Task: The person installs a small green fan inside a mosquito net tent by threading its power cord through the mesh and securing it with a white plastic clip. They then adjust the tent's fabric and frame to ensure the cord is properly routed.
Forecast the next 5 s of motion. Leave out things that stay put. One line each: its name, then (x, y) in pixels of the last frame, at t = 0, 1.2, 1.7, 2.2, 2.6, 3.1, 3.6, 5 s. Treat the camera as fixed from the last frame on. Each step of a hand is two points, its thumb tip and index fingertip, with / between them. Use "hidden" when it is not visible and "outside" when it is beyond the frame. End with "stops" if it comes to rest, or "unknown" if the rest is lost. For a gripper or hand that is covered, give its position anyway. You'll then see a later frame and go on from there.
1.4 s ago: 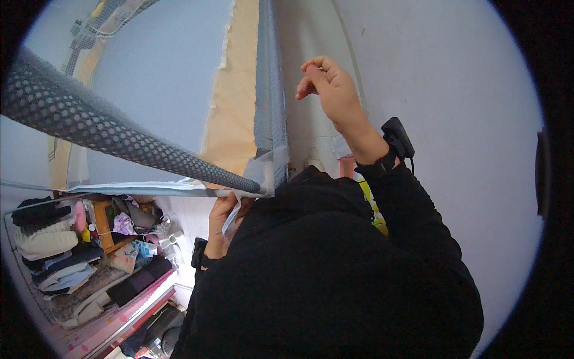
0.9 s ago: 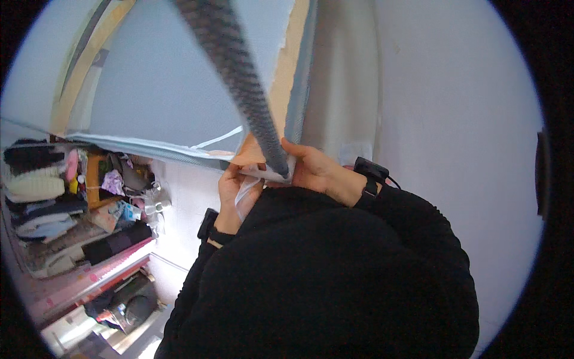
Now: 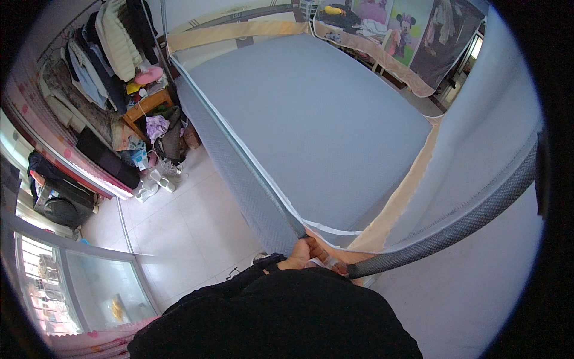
mosquito net tent with pole frame and peach trim: (350, 171) (363, 227) (378, 237) (373, 239) (376, 234) (377, 238) (376, 233) (366, 189)
left hand: (313, 234)/(319, 241) (308, 223)/(305, 240) (320, 227)/(315, 249) (313, 225)/(310, 248) (316, 226)/(312, 250) (324, 231)/(315, 249) (334, 254)/(340, 263) (298, 240)/(307, 243)
right hand: (349, 257)/(338, 255) (351, 256)/(334, 251) (365, 272)/(352, 276) (356, 268)/(342, 262) (360, 263)/(353, 254) (373, 247)/(366, 240) (371, 252)/(362, 246) (323, 249)/(320, 246)

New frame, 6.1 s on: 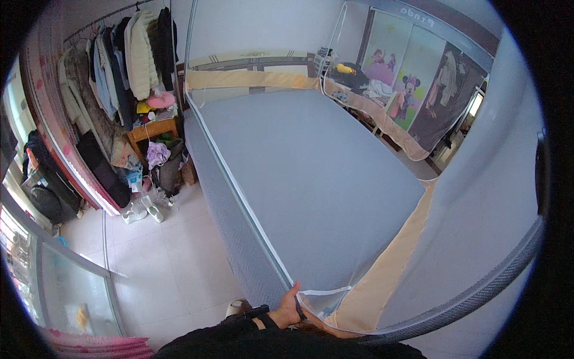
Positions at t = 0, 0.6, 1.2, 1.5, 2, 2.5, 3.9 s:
mosquito net tent with pole frame and peach trim: (350, 206) (353, 257) (350, 301) (347, 305) (340, 310) (343, 307) (355, 311)
left hand: (297, 281)/(298, 296) (294, 279)/(296, 293) (290, 278)/(289, 295) (290, 280)/(293, 294) (294, 284)/(304, 302) (278, 346)/(282, 344) (301, 341)/(317, 343)
right hand: (301, 299)/(303, 291) (296, 313)/(299, 301) (298, 334)/(300, 318) (307, 334)/(310, 318) (308, 349)/(316, 341) (326, 348)/(328, 346) (324, 354)/(332, 350)

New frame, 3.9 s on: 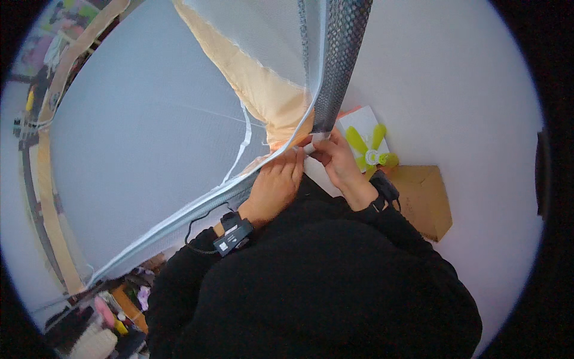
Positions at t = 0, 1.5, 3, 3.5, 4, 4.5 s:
mosquito net tent with pole frame and peach trim: (251, 94) (246, 73) (266, 79) (215, 107) (194, 119) (156, 164)
left hand: (293, 170)/(298, 149) (303, 156)/(297, 153) (319, 157)/(313, 153) (302, 165)/(303, 161) (281, 195)/(282, 190) (267, 216)/(266, 204)
right hand: (317, 139)/(312, 126) (329, 91)/(338, 88) (346, 94)/(350, 94) (316, 157)/(316, 154) (298, 176)/(298, 173) (289, 179)/(282, 179)

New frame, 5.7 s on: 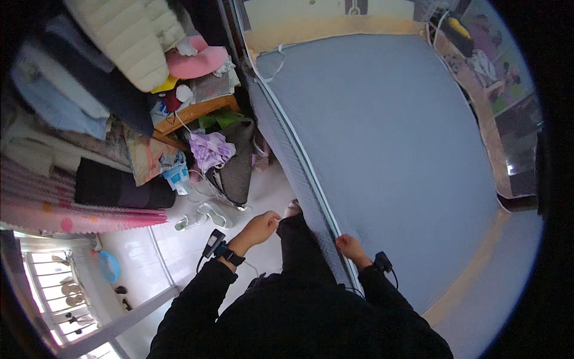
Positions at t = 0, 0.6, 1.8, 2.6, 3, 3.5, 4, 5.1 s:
mosquito net tent with pole frame and peach trim: (395, 144) (349, 116) (319, 113) (315, 126) (321, 119) (321, 114) (326, 101) (326, 103)
left hand: (277, 224)/(277, 220) (265, 90)/(264, 91) (248, 72)/(246, 73) (248, 72)/(244, 73) (252, 73)/(250, 72) (259, 79)/(259, 80) (255, 85)/(259, 83) (251, 77)/(247, 79)
right hand: (337, 241)/(339, 242) (293, 149)/(293, 143) (282, 128)/(285, 137) (284, 132)/(285, 141) (287, 131)/(288, 141) (285, 117)/(285, 115) (254, 79)/(255, 76) (249, 85)/(250, 78)

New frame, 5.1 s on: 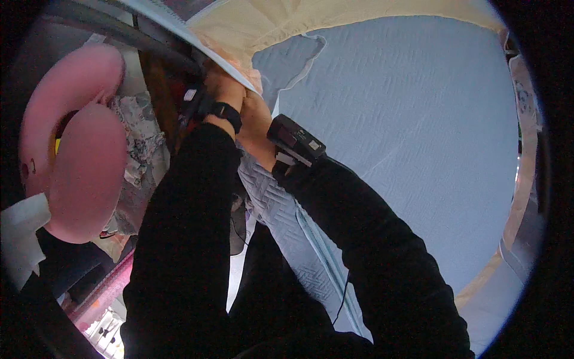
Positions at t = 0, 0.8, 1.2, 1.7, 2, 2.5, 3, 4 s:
mosquito net tent with pole frame and peach trim: (377, 126) (371, 129) (369, 137) (351, 145) (355, 146) (359, 163) (435, 230) (435, 230)
left hand: (233, 65)/(223, 70) (228, 45)/(219, 45) (219, 47)/(208, 47) (212, 47)/(200, 46) (214, 48)/(202, 47) (234, 89)/(226, 84) (293, 256)/(303, 234) (332, 352)/(337, 345)
right hand: (227, 108)/(228, 86) (242, 69)/(221, 60) (218, 86)/(219, 74) (218, 107)/(218, 102) (220, 114)/(221, 112) (290, 236)/(282, 215) (330, 310)/(338, 298) (276, 352)/(280, 348)

